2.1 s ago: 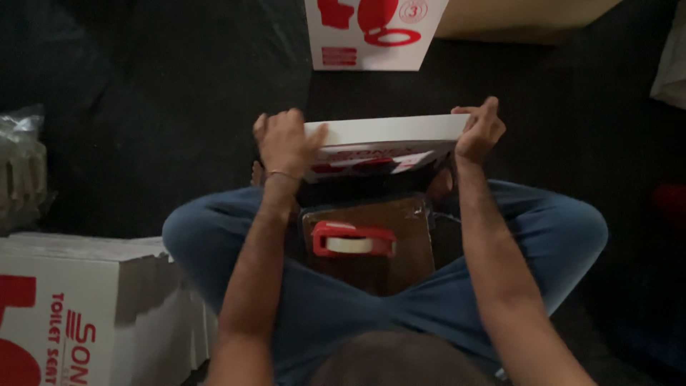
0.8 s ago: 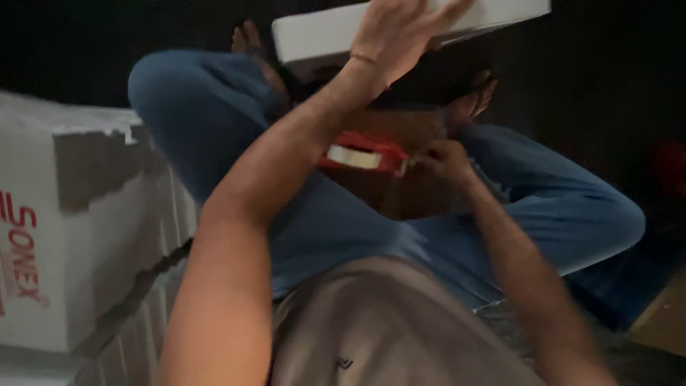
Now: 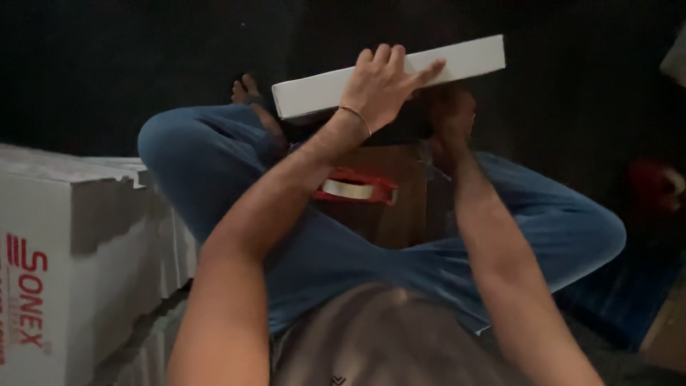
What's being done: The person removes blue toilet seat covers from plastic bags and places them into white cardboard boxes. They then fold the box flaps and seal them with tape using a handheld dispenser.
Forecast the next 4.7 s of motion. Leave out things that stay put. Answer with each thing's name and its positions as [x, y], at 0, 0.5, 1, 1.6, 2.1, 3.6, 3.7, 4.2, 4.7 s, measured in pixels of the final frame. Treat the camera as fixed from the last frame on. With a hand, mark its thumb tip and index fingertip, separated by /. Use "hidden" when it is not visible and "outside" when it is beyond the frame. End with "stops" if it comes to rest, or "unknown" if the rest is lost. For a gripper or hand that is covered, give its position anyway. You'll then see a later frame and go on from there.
white toilet seat cover box with red print: [391, 78] [362, 52] [350, 72] [368, 47] [374, 38] outside outside outside outside
left hand: [406, 78]/[442, 52] [340, 80]/[322, 18] [336, 80]/[321, 56] [333, 84]/[318, 50] [343, 77]/[318, 57] outside [60, 295]/outside [261, 31]/outside outside
right hand: [427, 85]/[436, 86] [385, 199]/[377, 190] [419, 194]/[425, 194] [373, 104]/[377, 106] [346, 75]/[350, 71] [457, 74]/[470, 74] [454, 85]/[467, 85] [477, 76]/[486, 69] [486, 64]/[493, 65]

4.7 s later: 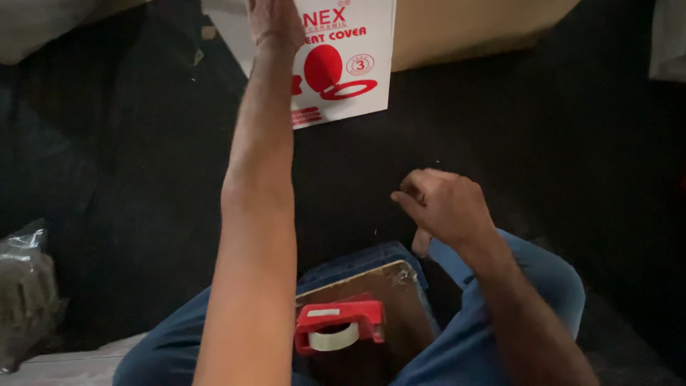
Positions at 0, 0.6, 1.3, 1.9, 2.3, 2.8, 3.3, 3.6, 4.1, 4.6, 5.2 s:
white toilet seat cover box with red print: [327, 59] [318, 250] [313, 250] [322, 253] [305, 263] [314, 243] [319, 249] [318, 243] [320, 243] [324, 244] [296, 252]
left hand: [290, 24]/[288, 1] [309, 234]/[310, 240] [303, 250]/[298, 260] [316, 255]/[311, 264] [225, 233]/[187, 237] [224, 238]/[212, 235] [219, 224]/[219, 230] [228, 233]/[232, 219] [237, 223]/[230, 216] [299, 243]/[283, 220] [321, 259]/[309, 218]
right hand: [400, 200]/[410, 195] [374, 236]/[384, 224] [374, 234]/[379, 212] [359, 272]/[374, 244] [365, 201]/[387, 198] [403, 199]/[397, 190] [408, 215]/[395, 198] [409, 216]/[396, 199] [395, 199]/[382, 188] [444, 185]/[424, 202] [332, 254]/[315, 219]

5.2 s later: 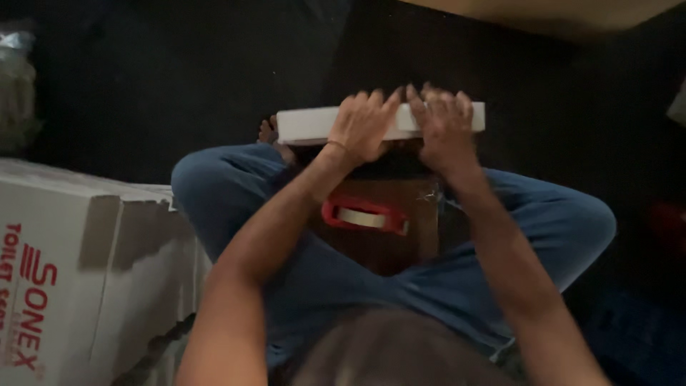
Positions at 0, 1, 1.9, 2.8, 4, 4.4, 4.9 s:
white toilet seat cover box with red print: [383, 123] [380, 166] [367, 169] [373, 162] [388, 140] [385, 143] [377, 142]
left hand: [393, 146]/[405, 98] [378, 143]/[384, 143] [384, 149]/[396, 146] [385, 140]/[385, 139] [407, 155]/[427, 120] [415, 144]/[444, 117] unknown
right hand: [409, 142]/[418, 96] [393, 179]/[410, 150] [390, 177]/[385, 171] [385, 179]/[396, 173] [534, 120]/[494, 137] [495, 105]/[479, 124] [393, 237]/[396, 218]

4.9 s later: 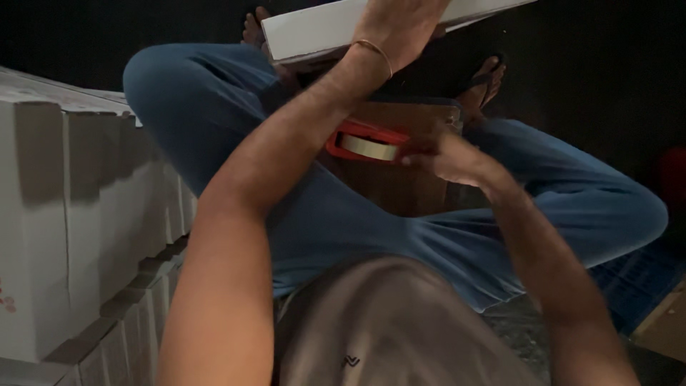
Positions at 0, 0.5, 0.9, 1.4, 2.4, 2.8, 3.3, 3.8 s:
white toilet seat cover box with red print: [392, 33] [381, 32] [405, 24] [408, 1] [396, 5] outside outside outside
right hand: [405, 160]/[408, 135] [430, 158]/[442, 158] [476, 14]/[464, 20] [449, 52]/[455, 58] [439, 160]/[441, 160] [433, 84]/[438, 86] [398, 12]/[396, 19] [466, 29]/[500, 36]

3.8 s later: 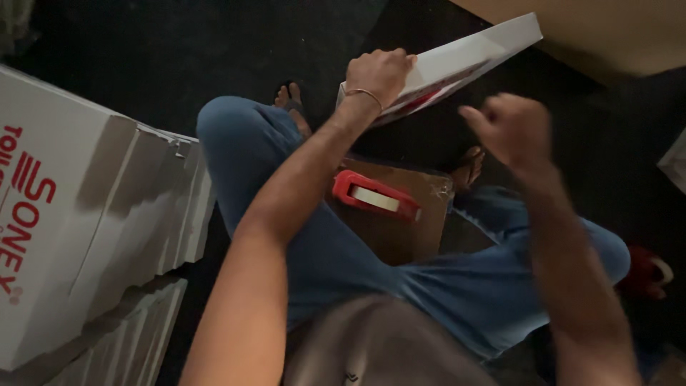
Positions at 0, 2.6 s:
white toilet seat cover box with red print: [439, 73] outside
left hand: [419, 58]/[402, 65] [125, 214]/[90, 205]

